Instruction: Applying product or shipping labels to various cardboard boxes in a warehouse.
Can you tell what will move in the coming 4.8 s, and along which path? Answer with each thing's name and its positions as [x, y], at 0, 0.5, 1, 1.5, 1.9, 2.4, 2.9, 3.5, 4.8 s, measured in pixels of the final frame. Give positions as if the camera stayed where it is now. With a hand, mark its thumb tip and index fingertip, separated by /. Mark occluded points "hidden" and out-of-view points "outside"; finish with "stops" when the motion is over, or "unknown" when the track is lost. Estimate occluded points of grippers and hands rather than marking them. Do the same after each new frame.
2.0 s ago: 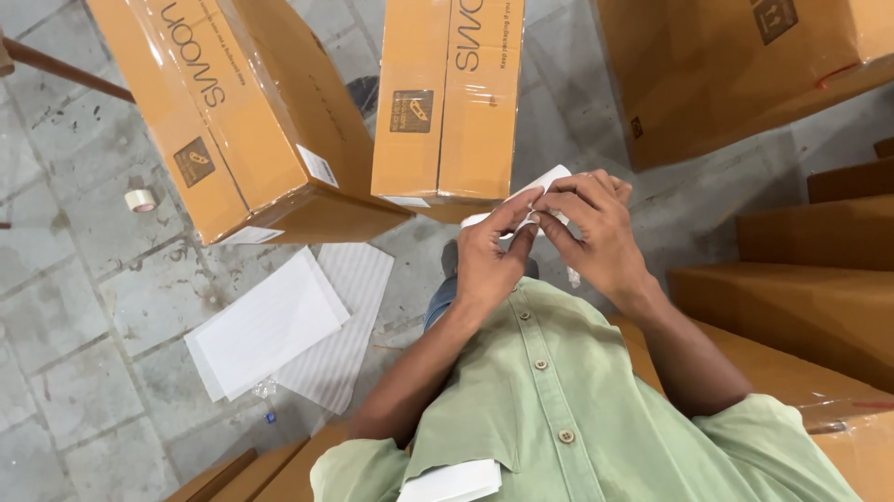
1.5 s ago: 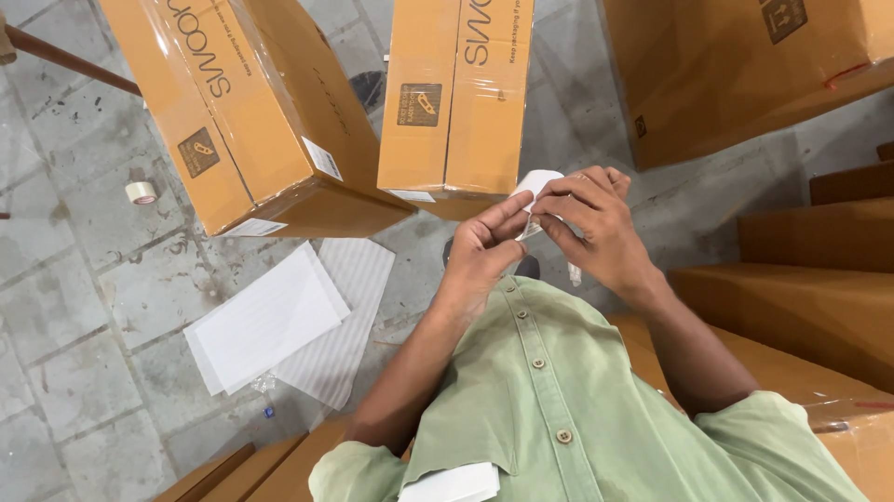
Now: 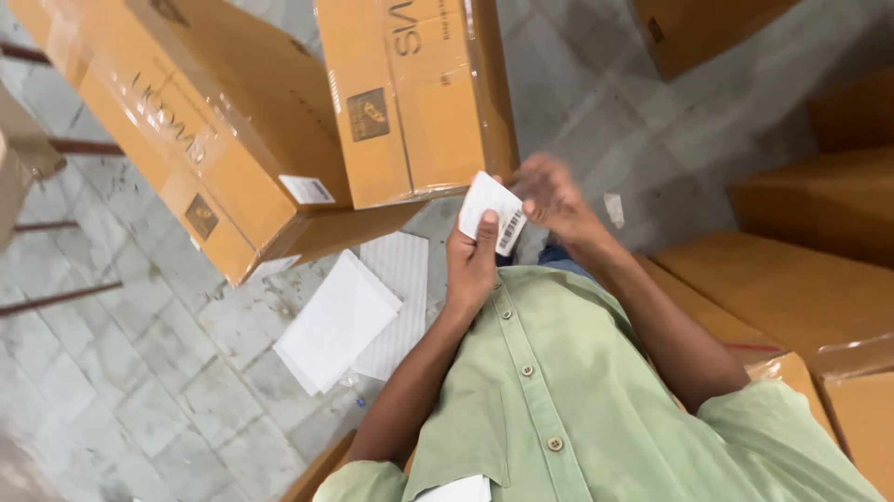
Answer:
white barcode label: [492, 213] [529, 170] [487, 157] [483, 157] [489, 153] [487, 154] [476, 155] [500, 145] hidden
orange Swoon cardboard box: [412, 86] [412, 86] [412, 86] [412, 86] [412, 86] [412, 86] [412, 86] [412, 86] outside
left hand: [497, 215]/[490, 183] [512, 212]/[465, 169] [503, 239]/[535, 195] [499, 217]/[520, 171] [496, 213]/[508, 163] [493, 208]/[500, 161] [488, 216]/[497, 172] [436, 314]/[426, 292] [345, 174]/[364, 187]
right hand: [526, 205]/[525, 169] [551, 172]/[544, 164] [502, 154]/[497, 149] [498, 155]/[494, 152] [496, 155]/[491, 149] [495, 156]/[492, 152] [503, 157]/[539, 106] [480, 201]/[487, 127] outside

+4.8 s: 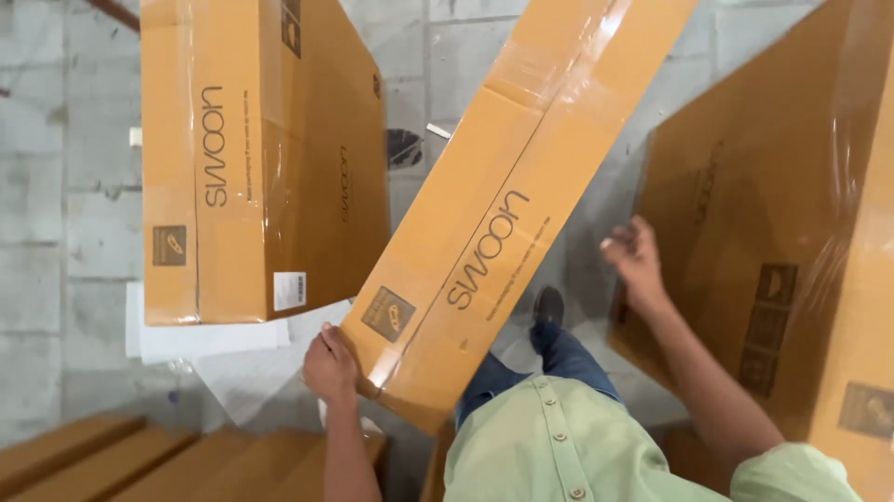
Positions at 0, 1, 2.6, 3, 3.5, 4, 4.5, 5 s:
orange Swoon cardboard box: [514, 181] [481, 140] [427, 61] [400, 40] [385, 93] outside stops
left hand: [327, 327]/[335, 333] [324, 370]/[337, 374] [311, 327]/[340, 337] [303, 300]/[304, 340] [295, 281]/[275, 325] [337, 302]/[314, 333] [397, 183]/[367, 182] [453, 62]/[433, 43]

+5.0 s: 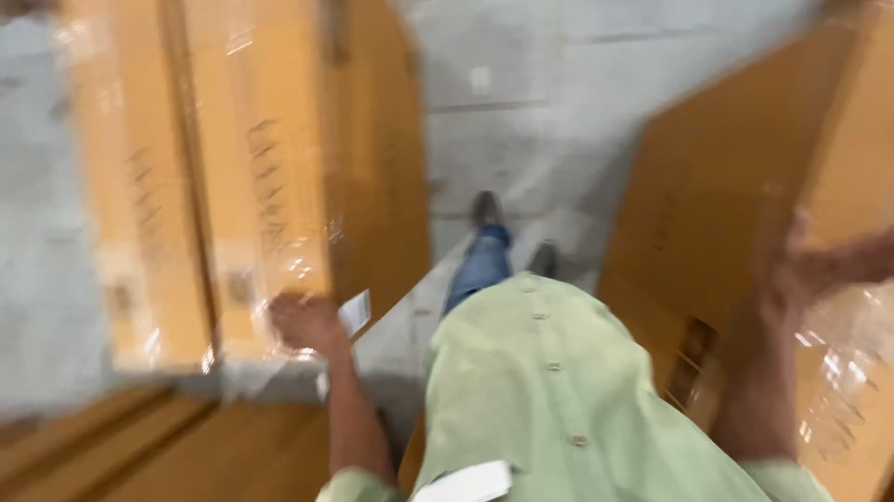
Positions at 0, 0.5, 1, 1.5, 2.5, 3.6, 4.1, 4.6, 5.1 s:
large white backing sheet: [636, 64] [769, 74] [444, 116] outside hidden outside outside outside hidden
right hand: [796, 231]/outside [686, 141]/[690, 116] [358, 153]/[335, 121] [232, 37]/outside [74, 5]/[69, 9] outside outside outside outside

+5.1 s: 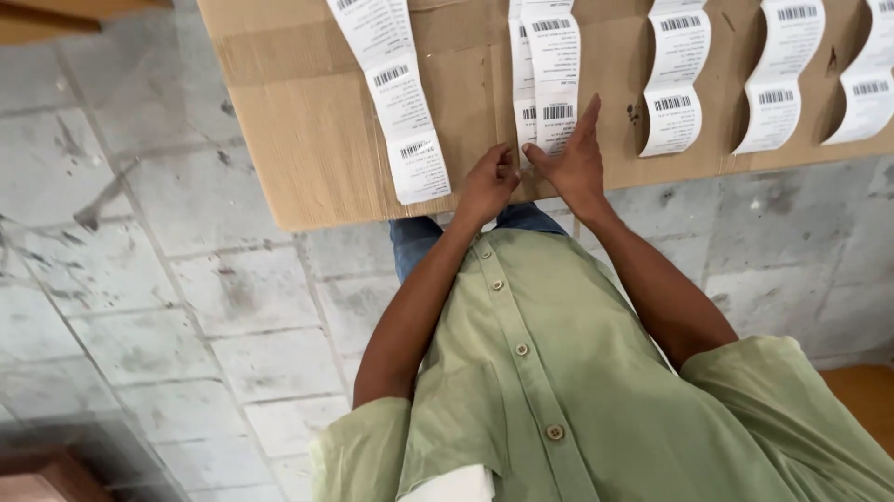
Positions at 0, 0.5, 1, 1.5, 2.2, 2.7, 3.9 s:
strip of barcode labels: [555, 63] [489, 6] [469, 36] [467, 51] [448, 71] [463, 74] [464, 88]
left hand: [520, 173]/[507, 144] [530, 146]/[530, 130] [527, 147]/[526, 135] [522, 162]/[524, 152] [510, 162]/[509, 149] [509, 168]/[499, 150] [524, 173]/[521, 151]
right hand: [527, 151]/[602, 97] [514, 148]/[546, 115] [516, 147]/[550, 120] [517, 152]/[550, 121] [531, 152]/[553, 123] [537, 152]/[556, 125] [514, 157]/[550, 118]

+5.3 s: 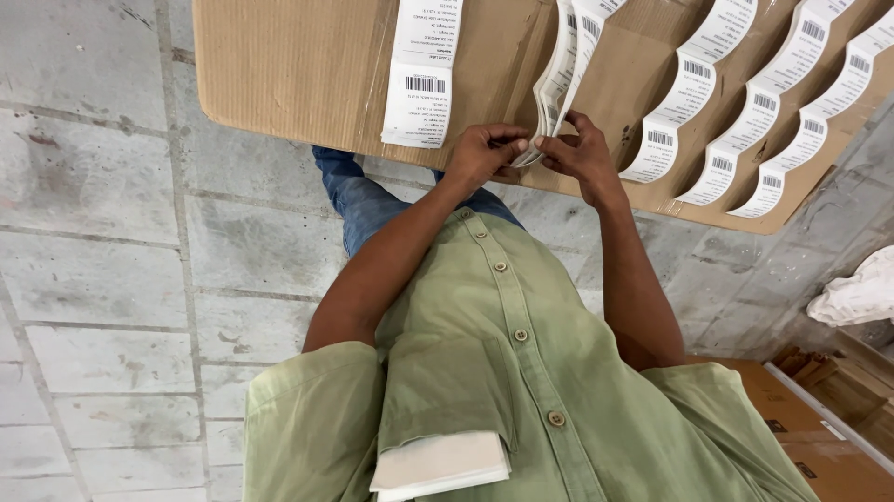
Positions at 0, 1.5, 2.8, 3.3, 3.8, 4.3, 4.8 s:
strip of barcode labels: hidden hidden [549, 86] [544, 76] [628, 66] [596, 266] [206, 88]
strip of barcode labels: [584, 39] [591, 42] [584, 59] [598, 50] [594, 23] stops
left hand: [525, 143]/[527, 134] [515, 139]/[509, 106] [544, 125]/[541, 124] [519, 108]/[519, 116] [604, 154]/[607, 143] [526, 306]/[516, 294] [170, 152]/[162, 164]
right hand: [540, 138]/[557, 116] [546, 140]/[562, 116] [555, 147]/[561, 123] [549, 144]/[584, 115] [540, 144]/[552, 116] [514, 136]/[584, 99] [430, 110]/[381, 73]

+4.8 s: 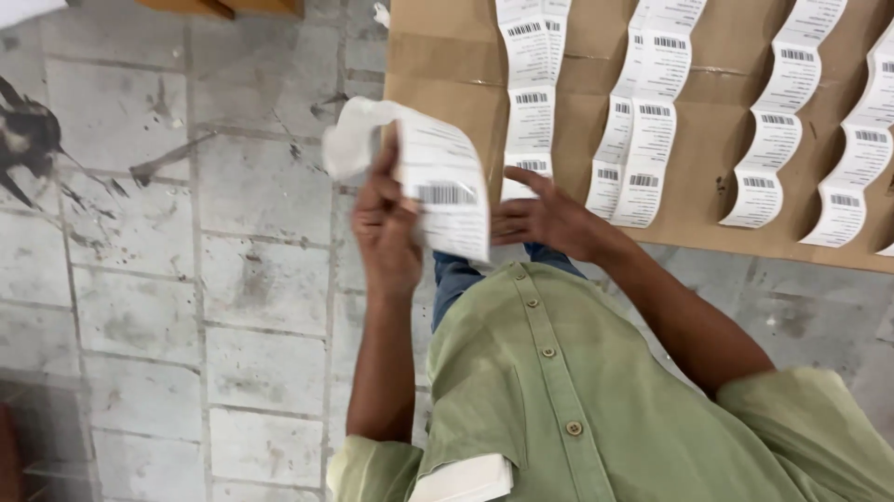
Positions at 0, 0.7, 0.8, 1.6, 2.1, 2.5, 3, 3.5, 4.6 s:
strip of barcode labels: [419, 174] [437, 117] [431, 106] [431, 72] [437, 77] stops
strip of barcode labels: [532, 77] [532, 77] [532, 77] [532, 77] [533, 94] [535, 95] [536, 96] [541, 98] [530, 98]
strip of barcode labels: hidden hidden hidden [551, 80] [551, 80] [538, 113] [535, 118] [535, 122] [526, 142]
left hand: [408, 202]/[404, 208] [411, 191]/[409, 191] [411, 183]/[408, 180] [440, 173]/[435, 158] [544, 185]/[491, 154] [543, 180]/[498, 155] [541, 179]/[504, 157] [543, 184]/[511, 157] [523, 182]/[498, 155]
right hand: [546, 173]/[507, 163] [437, 86]/[428, 53] [433, 67]/[422, 34] [519, 176]/[568, 148] [504, 228]/[536, 198] [532, 207]/[522, 197] [528, 205]/[513, 206] [523, 205]/[511, 207] [532, 204]/[524, 200]

